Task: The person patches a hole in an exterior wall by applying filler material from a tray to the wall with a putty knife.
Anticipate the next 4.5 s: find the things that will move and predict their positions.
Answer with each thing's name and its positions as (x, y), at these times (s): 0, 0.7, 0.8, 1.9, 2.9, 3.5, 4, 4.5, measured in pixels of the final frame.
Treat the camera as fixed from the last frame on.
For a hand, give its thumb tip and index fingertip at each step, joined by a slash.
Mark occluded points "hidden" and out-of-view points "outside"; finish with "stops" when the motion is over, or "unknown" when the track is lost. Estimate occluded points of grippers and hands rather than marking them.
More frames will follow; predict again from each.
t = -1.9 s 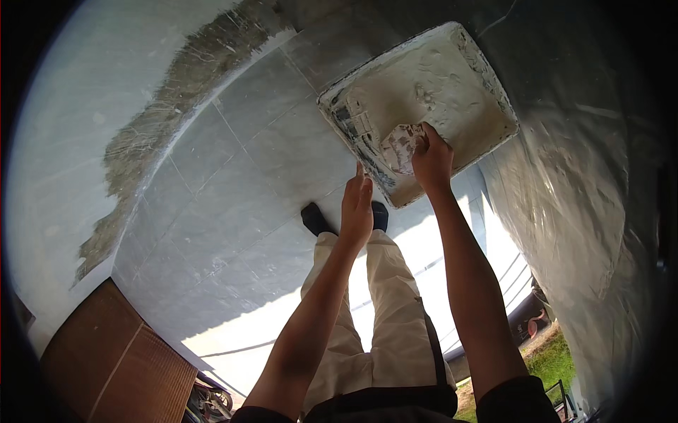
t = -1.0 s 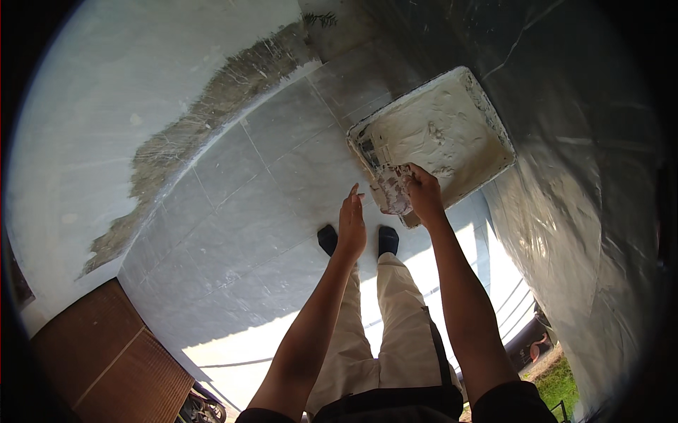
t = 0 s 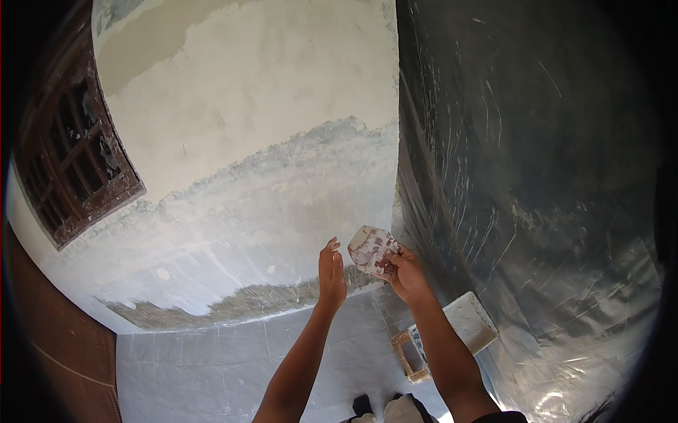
red plaster-caked putty scraper: (373, 252) (349, 103) (347, 98) (225, 43) (214, 31) (221, 7) outside outside
left hand: (336, 253)/(336, 240) (287, 123)/(283, 109) (284, 118)/(279, 104) (188, 59)/(181, 45) (181, 50)/(169, 40) (186, 51)/(175, 40) stops
right hand: (387, 252)/(381, 244) (366, 113)/(360, 102) (364, 107)/(357, 95) (234, 43)/(233, 37) (215, 52)/(209, 38) (229, 9)/outside outside outside

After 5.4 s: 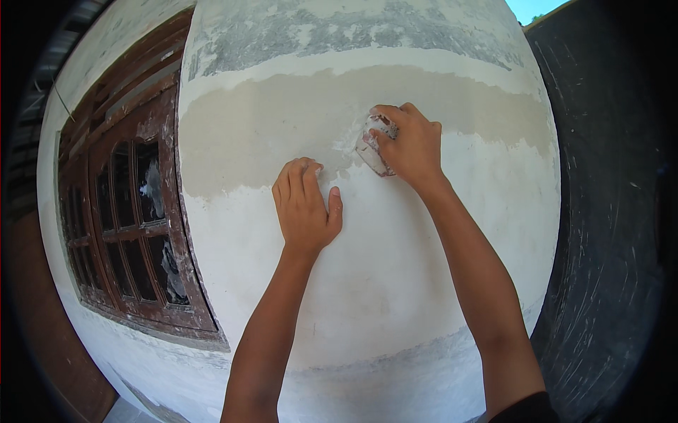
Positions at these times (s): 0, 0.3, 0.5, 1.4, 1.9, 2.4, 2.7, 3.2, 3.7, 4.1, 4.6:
red plaster-caked putty scraper: (375, 143) (375, 142) (368, 133) (382, 124) (390, 124) (359, 144) (372, 143) (408, 137) (383, 146) (401, 131) (383, 129)
right hand: (389, 124)/(390, 105) (388, 125)/(389, 104) (377, 126)/(379, 106) (383, 119)/(387, 98) (392, 115)/(399, 97) (370, 131)/(376, 109) (379, 137)/(384, 117) (404, 131)/(410, 111) (393, 136)/(401, 118) (398, 129)/(407, 110) (390, 118)/(401, 101)

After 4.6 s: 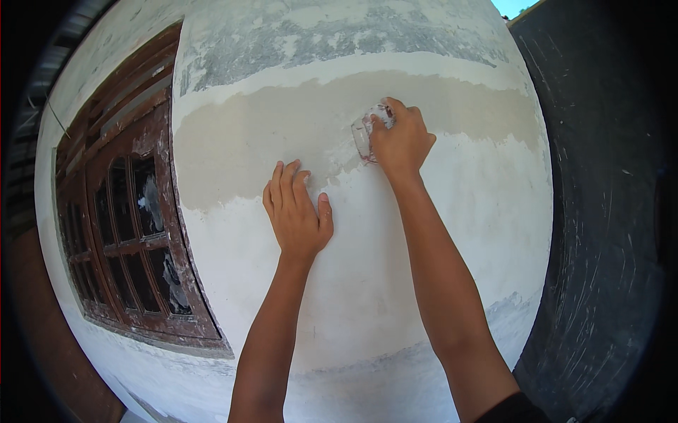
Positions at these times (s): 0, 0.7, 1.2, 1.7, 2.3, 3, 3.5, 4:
red plaster-caked putty scraper: (371, 133) (407, 132) (391, 135) (386, 155) (440, 214) (493, 323) (495, 419) outside
left hand: (320, 194)/(306, 172) (321, 196)/(309, 174) (323, 197)/(312, 176) (329, 207)/(316, 182) (384, 269)/(365, 245) (479, 364)/(452, 344) outside outside
right hand: (377, 122)/(386, 105) (398, 124)/(408, 107) (402, 122)/(407, 104) (404, 142)/(403, 117) (459, 198)/(453, 170) (507, 309)/(504, 287) (508, 408)/(511, 390) outside

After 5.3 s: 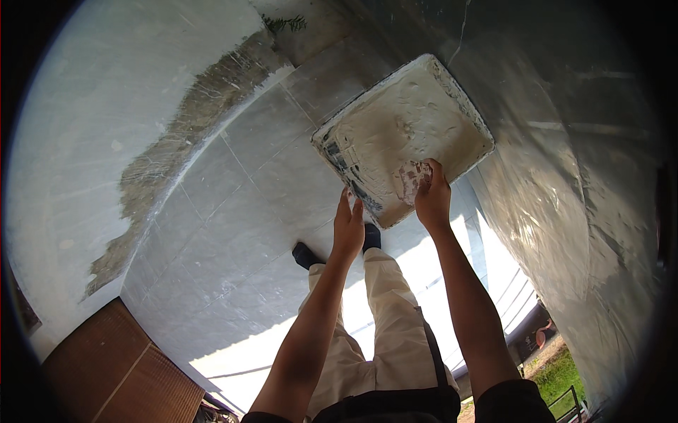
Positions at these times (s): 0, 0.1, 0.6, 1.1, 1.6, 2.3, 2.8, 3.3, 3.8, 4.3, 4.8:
red plaster-caked putty scraper: (413, 182) (410, 181) (405, 178) (402, 180) (387, 183) (373, 187) (393, 174) (386, 165) (370, 181) (393, 184) (378, 190)
left hand: (357, 200)/(346, 187) (358, 200)/(347, 187) (354, 201)/(346, 190) (356, 201)/(347, 189) (347, 203)/(345, 193) (346, 203)/(349, 194) (339, 202)/(347, 195) (344, 204)/(350, 194) stops
right hand: (425, 182)/(428, 158) (423, 179)/(426, 156) (418, 179)/(420, 154) (414, 181)/(418, 158) (401, 182)/(403, 158) (387, 180)/(382, 158) (402, 173)/(399, 150) (397, 162)/(395, 139) (383, 173)/(381, 151) (407, 183)/(409, 159) (392, 186)/(391, 163)

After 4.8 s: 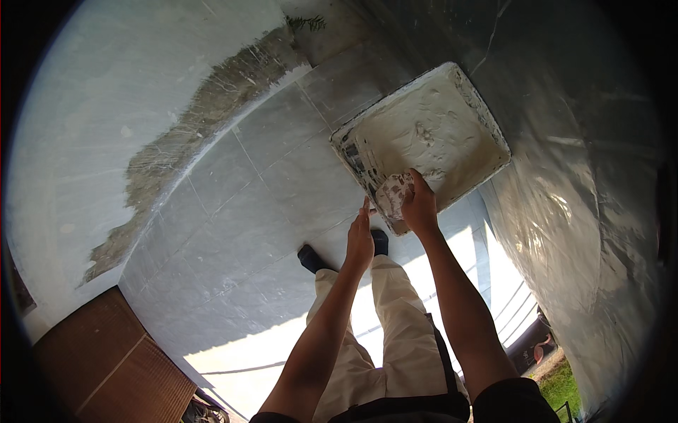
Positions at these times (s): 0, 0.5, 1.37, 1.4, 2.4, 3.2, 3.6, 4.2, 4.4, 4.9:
red plaster-caked putty scraper: (394, 196) (391, 192) (207, 10) (188, 3) hidden hidden hidden hidden hidden hidden
left hand: (361, 207)/(364, 197) (343, 201)/(342, 187) (80, 93)/(104, 59) (66, 98)/(89, 64) unknown
right hand: (409, 192)/(409, 169) (403, 184)/(400, 160) outside outside unknown

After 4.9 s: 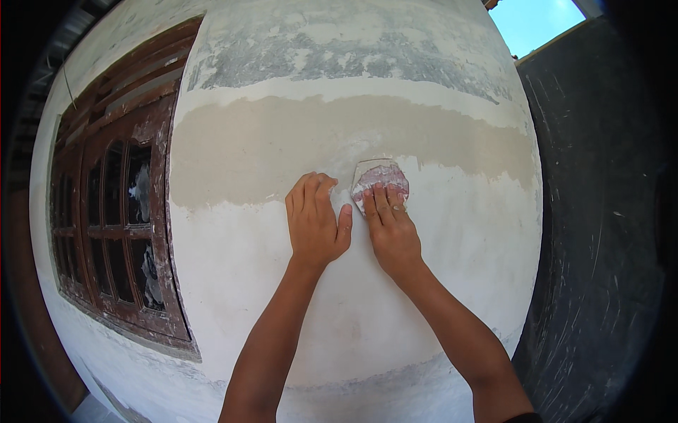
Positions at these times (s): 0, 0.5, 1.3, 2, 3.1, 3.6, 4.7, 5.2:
red plaster-caked putty scraper: (379, 185) (391, 218) (413, 135) (371, 140) (437, 139) (382, 143) (433, 158) (355, 173)
left hand: (346, 204)/(334, 178) (344, 201)/(332, 176) (347, 205)/(337, 182) (346, 206)/(335, 181) (345, 203)/(329, 178) (339, 202)/(320, 179) stops
right hand: (374, 217)/(371, 192) (395, 250)/(385, 225) (418, 132)/(421, 103) (379, 132)/(385, 103) (434, 138)/(445, 113) (391, 135)/(402, 106) (431, 155)/(447, 130) (362, 170)/(367, 138)

